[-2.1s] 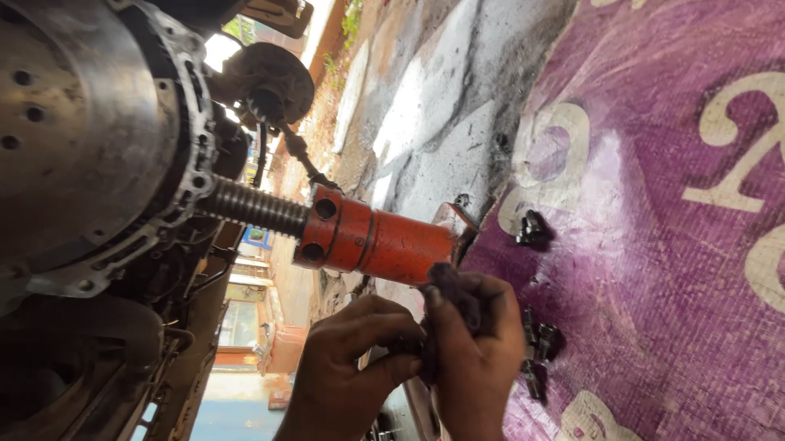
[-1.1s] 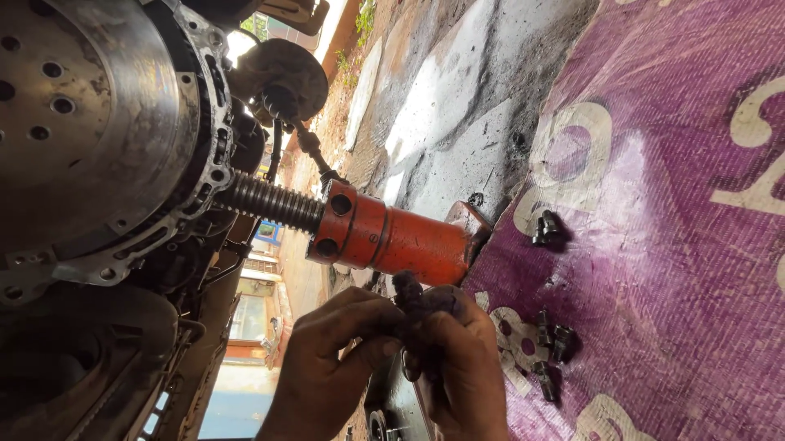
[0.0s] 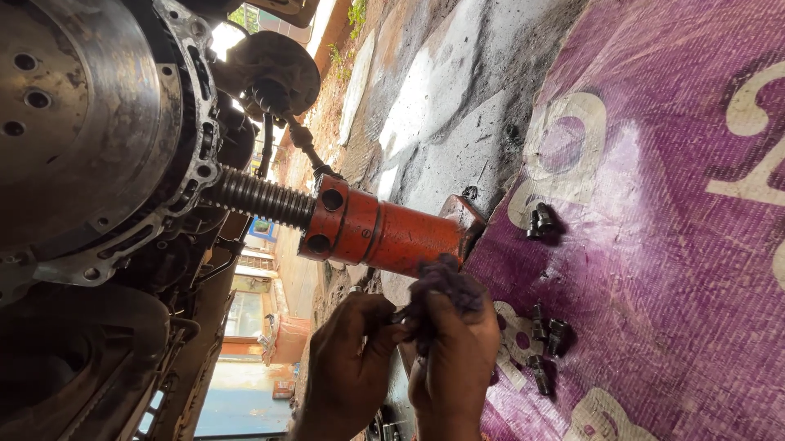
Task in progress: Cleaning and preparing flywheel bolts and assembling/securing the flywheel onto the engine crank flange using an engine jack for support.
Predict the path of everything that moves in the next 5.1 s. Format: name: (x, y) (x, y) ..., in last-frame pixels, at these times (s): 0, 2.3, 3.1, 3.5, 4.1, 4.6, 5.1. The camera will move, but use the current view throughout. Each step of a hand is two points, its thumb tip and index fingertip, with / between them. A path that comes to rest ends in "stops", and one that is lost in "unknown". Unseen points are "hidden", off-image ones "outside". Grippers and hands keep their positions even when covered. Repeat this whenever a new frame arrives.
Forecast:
dark purple rag: (446, 292) (365, 318) (445, 277) (385, 289) (407, 309) (393, 303) (387, 313)
dark flywheel bolt: (402, 315) (540, 255) stops
dark flywheel bolt: (557, 337) (576, 325) (385, 290) hidden hidden hidden hidden
left hand: (400, 327)/(386, 314) (560, 334)/(548, 297) (372, 294)/(367, 280) (353, 299)/(355, 297) (396, 344)/(384, 342) (365, 328)/(362, 299) (370, 321)/(364, 301)
right hand: (428, 291)/(440, 270) (439, 421)/(442, 411) (452, 291)/(453, 276) (367, 325)/(366, 292) (406, 302)/(400, 294) (382, 330)/(385, 293) (401, 303)/(385, 301)

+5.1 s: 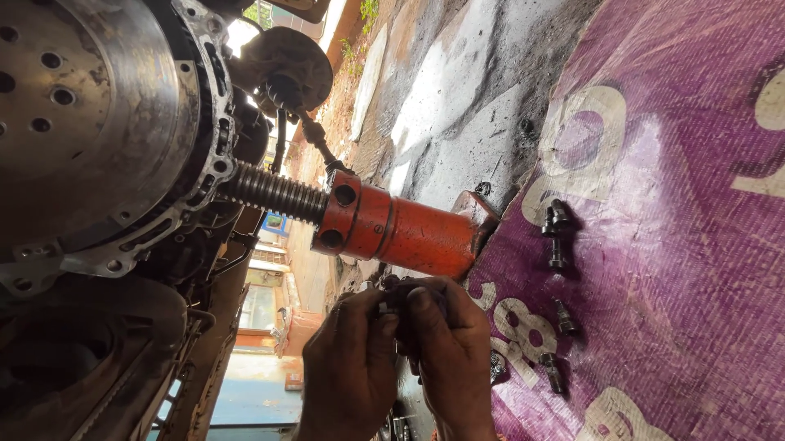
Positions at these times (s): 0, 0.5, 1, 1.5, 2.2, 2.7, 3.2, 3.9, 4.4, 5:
dark purple rag: (405, 306) (388, 283) (417, 298) (447, 277) (399, 301) (369, 285) (325, 268) (360, 259) (391, 288) (575, 317)
dark flywheel bolt: hidden hidden hidden (367, 301) (371, 281) (373, 267) (412, 292) (518, 271) (614, 252) hidden
left hand: (387, 315)/(381, 294) (354, 283)/(370, 298) (401, 312)/(411, 320) (338, 305)/(359, 316) (359, 310)/(377, 310) (348, 278)/(371, 277) (325, 284)/(335, 272) (363, 248)/(361, 246) (405, 288)/(387, 269) (565, 305)/(544, 275)
right hand: (419, 296)/(403, 294) (400, 322)/(393, 275) (422, 306)/(413, 284) (451, 276)/(434, 267) (412, 291)/(391, 287) (383, 319)/(388, 282) (431, 284)/(421, 280) (426, 322)/(403, 326) (536, 271)/(496, 249) (470, 329)/(466, 320)

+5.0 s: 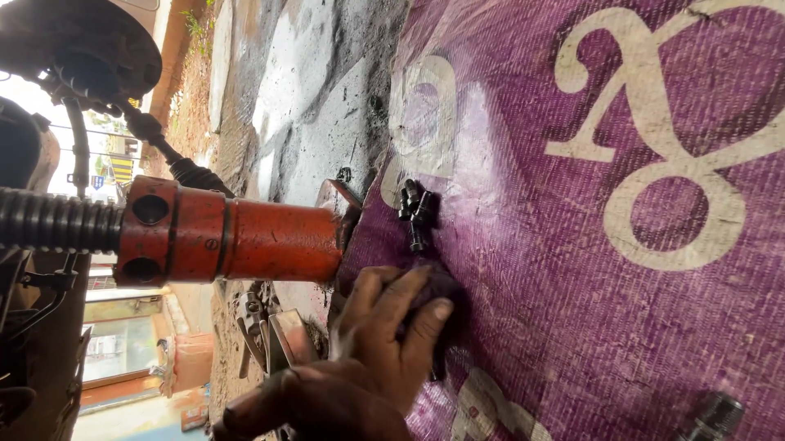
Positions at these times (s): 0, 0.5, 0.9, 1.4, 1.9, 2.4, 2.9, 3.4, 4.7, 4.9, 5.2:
dark purple rag: (435, 306) (419, 291) (427, 319) (262, 300) (240, 321) (288, 335) (229, 333) (170, 335) (279, 307) (299, 304) (349, 240)
left hand: (423, 296)/(404, 267) (418, 293)/(424, 263) (384, 319)/(403, 279) (274, 281)/(262, 265) (229, 302)/(241, 282) (286, 341)/(282, 289) (242, 315)/(252, 301) (107, 313)/(143, 278) (298, 304)/(283, 284) (317, 300)/(310, 291) (361, 216)/(355, 221)
right hand: (282, 367)/(269, 361) (321, 392)/(290, 395) (351, 379)/(345, 327) (326, 309)/(340, 284) (300, 304)/(292, 295) (323, 289)/(300, 293) (266, 332)/(262, 332) (285, 318)/(291, 269) (326, 287)/(290, 294) (352, 284)/(315, 296) (374, 328)/(359, 322)

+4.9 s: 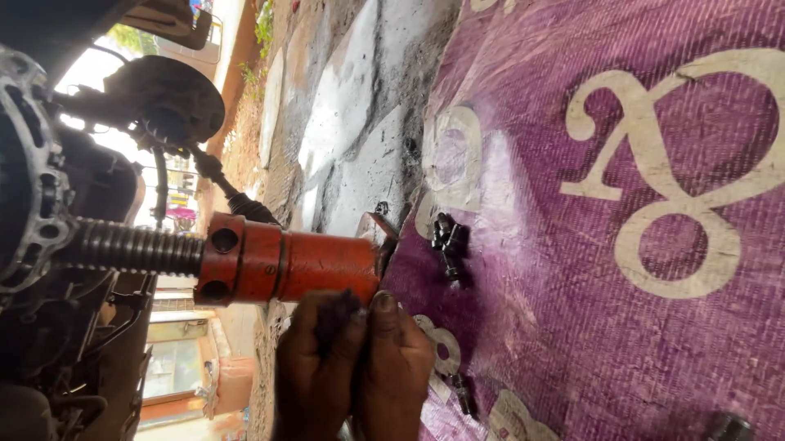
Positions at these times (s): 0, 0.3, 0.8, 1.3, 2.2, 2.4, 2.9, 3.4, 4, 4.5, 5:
dark purple rag: (337, 318) (380, 260) (464, 374) (370, 375) (309, 345) (260, 337) (319, 319) (327, 373) (325, 298) (243, 325) (329, 343)
dark flywheel bolt: (462, 393) (462, 393) hidden hidden hidden (361, 303) hidden hidden hidden (348, 306) hidden
left hand: (354, 316)/(347, 307) (395, 238)/(389, 243) (440, 365)/(441, 347) (362, 338)/(360, 326) (299, 378)/(261, 297) (252, 345)/(243, 316) (301, 377)/(290, 331) (287, 331)/(302, 345) (315, 349)/(298, 310) (226, 345)/(219, 321) (294, 311)/(310, 313)
right hand: (386, 301)/(352, 311) (407, 343)/(392, 337) unknown

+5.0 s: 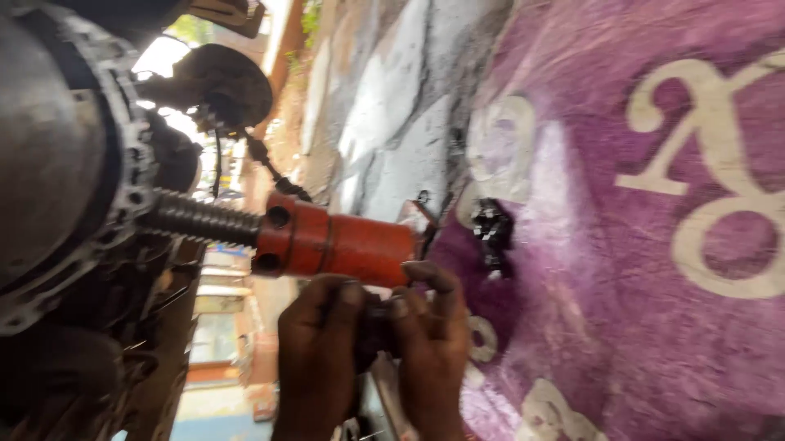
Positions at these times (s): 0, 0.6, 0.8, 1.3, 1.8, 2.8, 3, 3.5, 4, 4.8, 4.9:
dark purple rag: (374, 328) (404, 300) (413, 292) (310, 296) (342, 305) (485, 251) stops
small flattened black sealant tube: hidden (440, 372) (440, 372) (440, 372) (440, 372) (276, 314) (263, 325) (227, 342) outside outside outside
left hand: (353, 290)/(365, 294) (356, 295)/(356, 303) (402, 270)/(406, 270) (274, 312)/(287, 290) (331, 324)/(368, 307) (275, 349)/(273, 330) (281, 353)/(280, 343) (238, 376)/(242, 390) outside outside outside
right hand: (400, 303)/(415, 268) (387, 300)/(386, 284) (410, 338)/(421, 321) (332, 330)/(346, 274) (348, 317)/(346, 294) (300, 355)/(297, 337) (298, 346)/(290, 337) (265, 362)/(261, 377) (220, 431)/(216, 438) outside outside

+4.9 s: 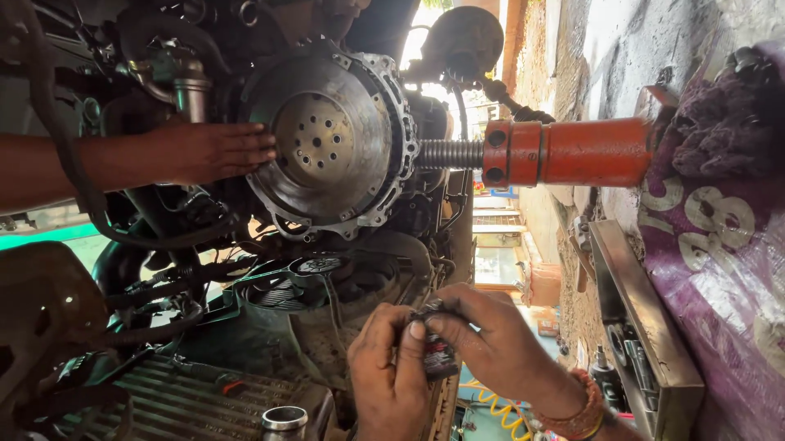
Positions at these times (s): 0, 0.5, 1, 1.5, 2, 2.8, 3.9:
small flattened black sealant tube: (435, 343) (437, 334) (433, 348) (446, 334) (443, 343) (461, 337) (467, 334)
left hand: (414, 320)/(418, 324) (420, 314)/(422, 310) (425, 320)/(426, 314) (428, 317)/(429, 319) (426, 320)/(426, 316) (453, 320)/(447, 310) (458, 329)/(450, 323)
right hand: (432, 322)/(429, 314) (441, 315)/(441, 308) (438, 322)/(442, 315) (446, 316)/(447, 313) (439, 310)/(433, 300) (461, 292)/(454, 285) (478, 257)/(460, 220)

